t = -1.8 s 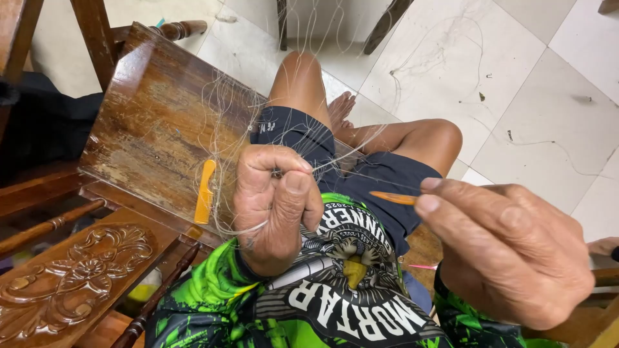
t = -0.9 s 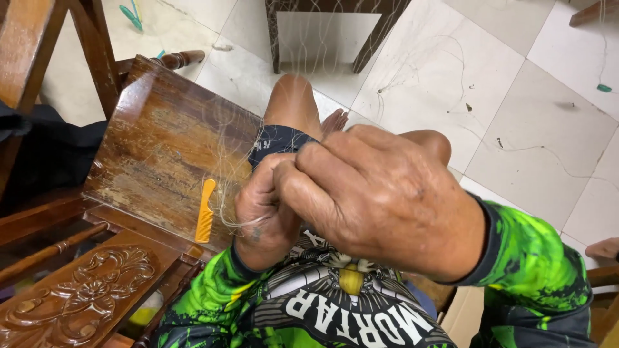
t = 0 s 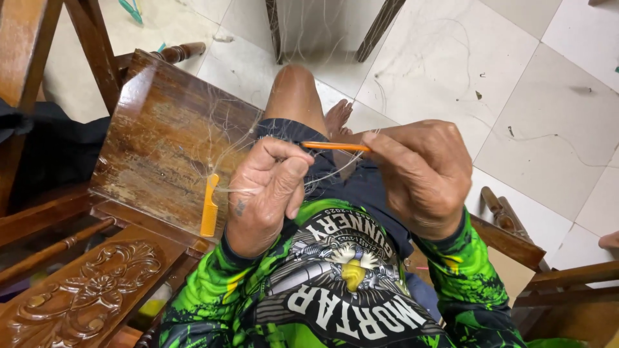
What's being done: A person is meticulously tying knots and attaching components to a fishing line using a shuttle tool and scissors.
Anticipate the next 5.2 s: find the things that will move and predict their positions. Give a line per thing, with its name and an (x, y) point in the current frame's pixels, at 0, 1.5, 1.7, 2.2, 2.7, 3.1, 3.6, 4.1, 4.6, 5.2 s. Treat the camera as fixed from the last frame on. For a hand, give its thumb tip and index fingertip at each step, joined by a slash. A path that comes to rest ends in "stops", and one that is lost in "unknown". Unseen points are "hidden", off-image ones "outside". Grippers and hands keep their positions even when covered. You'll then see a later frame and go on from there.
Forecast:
orange netting shuttle: (337, 147) (519, 230) (485, 218) (374, 176) (387, 178) (395, 184) (392, 193) (397, 187) (393, 182) (384, 184)
clear nylon fishing net and line: (295, 135) (291, 152) (295, 149) (310, 151) (312, 152) (314, 152) (306, 137) (310, 140) (311, 142) (315, 143)
left hand: (300, 161)/(307, 164) (283, 164)/(289, 166) (283, 170)/(285, 170) (316, 187)/(315, 184) (294, 180)/(296, 178) (277, 154)/(283, 155) (319, 175)/(340, 160) (301, 171)/(308, 176) (297, 173)/(304, 178) (291, 177)/(296, 178)
right hand: (381, 134)/(369, 134) (558, 224)/(541, 227) (511, 192)/(501, 199) (336, 176)/(329, 171) (348, 176)/(347, 178) (353, 174)/(348, 171) (352, 184)/(349, 177) (357, 180)/(355, 176) (354, 180)/(351, 180) (346, 186)/(347, 188)

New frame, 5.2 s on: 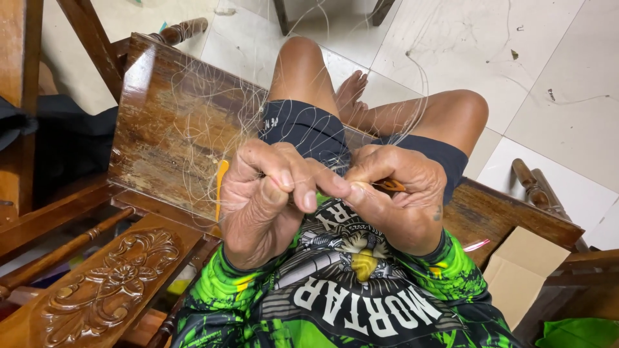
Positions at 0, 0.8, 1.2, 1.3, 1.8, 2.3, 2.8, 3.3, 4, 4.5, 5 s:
orange netting shuttle: (391, 185) (525, 237) (495, 227) (487, 224) (447, 210) (405, 196) (363, 158) (360, 152) (377, 190) (384, 273) (373, 283)
clear nylon fishing net and line: (308, 141) (285, 140) (288, 140) (290, 138) (291, 142) (292, 145) (290, 147) stops
left hand: (278, 186)/(286, 185) (269, 194)/(282, 197) (281, 193)/(291, 203) (276, 197)/(286, 197) (288, 191)/(306, 197) (282, 197)/(294, 194) (285, 200)/(296, 200) (288, 207)/(300, 201) (289, 208)/(301, 202) (289, 205)/(303, 207) (290, 203)/(300, 201)
right hand: (347, 187)/(349, 189) (496, 244)/(462, 210) outside/(535, 213) outside/(547, 207) outside/(540, 248) (432, 177)/(414, 179) (401, 201)/(379, 148) (431, 149)/(391, 135) (398, 171)/(395, 153) (341, 222)/(330, 196) (332, 227)/(332, 206)

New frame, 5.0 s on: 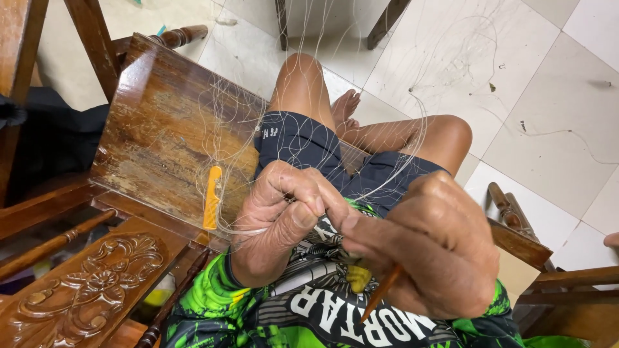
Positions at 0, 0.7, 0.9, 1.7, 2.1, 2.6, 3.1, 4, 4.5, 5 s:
orange netting shuttle: (385, 288) (408, 232) (396, 234) (358, 182) (347, 188) (348, 202) (349, 212) (349, 191) (372, 162) (352, 170)
clear nylon fishing net and line: (308, 159) (310, 160) (310, 161) (296, 157) (296, 156) (288, 151) (302, 155) (288, 140) (293, 145) (294, 147)
left hand: (309, 208)/(316, 208) (306, 214)/(311, 214) (306, 213)/(311, 214) (302, 216)/(314, 208) (309, 214)/(319, 209) (316, 212)/(324, 209) (319, 215)/(324, 213) (315, 191)/(319, 196) (330, 191)/(335, 195) (326, 198)/(330, 206)
right hand: (346, 234)/(347, 214) (361, 173)/(362, 151) (352, 178)/(355, 156) (398, 182)/(380, 188) (358, 178)/(368, 178) (350, 248)/(303, 233) (321, 300)/(304, 291) (317, 260)/(297, 247) (334, 244)/(344, 222) (349, 207)/(350, 210)

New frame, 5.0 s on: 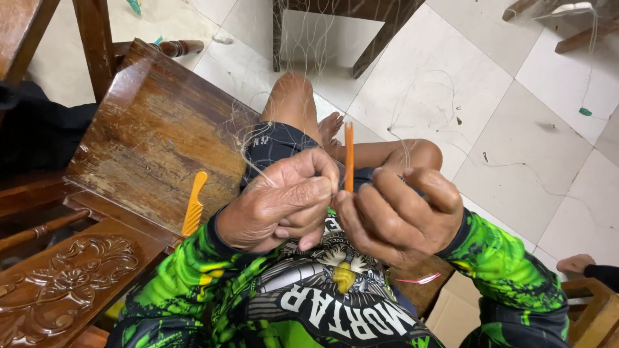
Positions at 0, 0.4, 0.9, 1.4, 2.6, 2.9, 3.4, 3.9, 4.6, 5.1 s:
orange netting shuttle: (349, 162) (348, 161) (343, 162) (344, 163) (434, 241) (464, 258) hidden hidden hidden (393, 194)
clear nylon fishing net and line: (300, 138) (304, 135) (306, 127) (309, 130) (299, 145) (300, 146) (293, 151) (298, 158) (302, 160) (310, 157)
left hand: (327, 183)/(329, 193) (332, 180)/(338, 182) (348, 159)/(333, 170) (345, 157)/(349, 169) (288, 159)/(304, 166) (271, 153)/(288, 162) (266, 154)/(282, 159) (315, 191)/(317, 149) (301, 186)/(301, 183) (310, 195)/(312, 196)
right hand: (345, 196)/(346, 197) (355, 206)/(348, 196) (335, 220)/(333, 216) (327, 214)/(339, 207) (452, 254)/(447, 246) (476, 272)/(463, 256) (549, 297)/(527, 292) (542, 282)/(519, 286) (550, 282)/(524, 272) (349, 194)/(348, 187)

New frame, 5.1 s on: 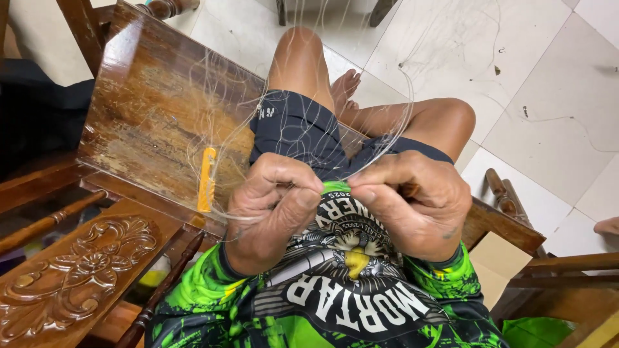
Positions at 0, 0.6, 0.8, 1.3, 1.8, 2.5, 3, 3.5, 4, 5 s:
orange netting shuttle: (410, 188) (402, 181) (398, 174) (404, 171) (419, 175) (444, 176) (424, 179) (424, 177) (418, 176) (415, 190)
clear nylon fishing net and line: (309, 145) (310, 139) (304, 139) (292, 131) (296, 139) (291, 132) (291, 131) (295, 130) (296, 123) (306, 134)
left hand: (310, 192)/(313, 190) (277, 169)/(281, 165) (274, 172)/(280, 174) (287, 178)/(297, 175) (284, 186)/(293, 184) (283, 175)/(292, 175) (290, 174)/(296, 182) (289, 169)/(295, 172) (278, 162)/(283, 162) (335, 186)/(338, 186)
right hand: (357, 188)/(356, 178) (356, 179)/(357, 179) (350, 173)/(353, 173) (371, 180)/(362, 182) (381, 182)/(363, 187) (416, 172)/(398, 181) (390, 174)/(381, 170) (368, 174)/(367, 155) (363, 164)/(361, 163) (370, 186)/(363, 182)

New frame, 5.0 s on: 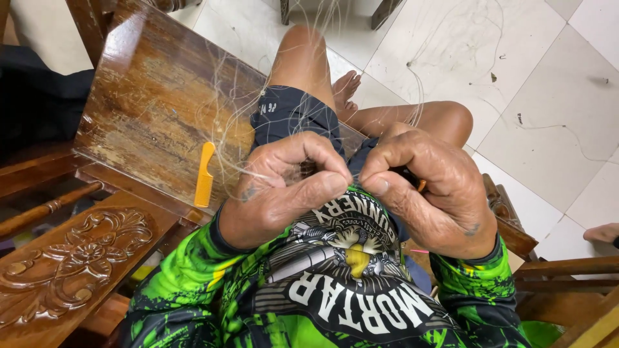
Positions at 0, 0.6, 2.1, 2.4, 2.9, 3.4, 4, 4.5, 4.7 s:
orange netting shuttle: (421, 185) hidden hidden (516, 239) (539, 244) (554, 245) (602, 243) (551, 269) (546, 271)
clear nylon fishing net and line: (314, 126) (310, 127) (322, 135) (321, 133) (321, 129) (320, 129) (320, 120) (325, 119) (328, 122)
left hand: (341, 179)/(344, 180) (325, 176)/(328, 178) (349, 180)/(353, 178) (336, 184)/(336, 180) (334, 177)/(334, 176) (358, 182)/(361, 181) (343, 178)/(347, 175) (355, 182)/(366, 152) (368, 180)/(362, 170)
right hand: (377, 180)/(369, 176) (400, 166)/(381, 140) (462, 223)/(436, 229) (469, 229)/(449, 228) (495, 243)/(463, 253) (503, 243)/(478, 261) (553, 244)/(518, 260) (503, 265)/(472, 279) (501, 267)/(467, 277)

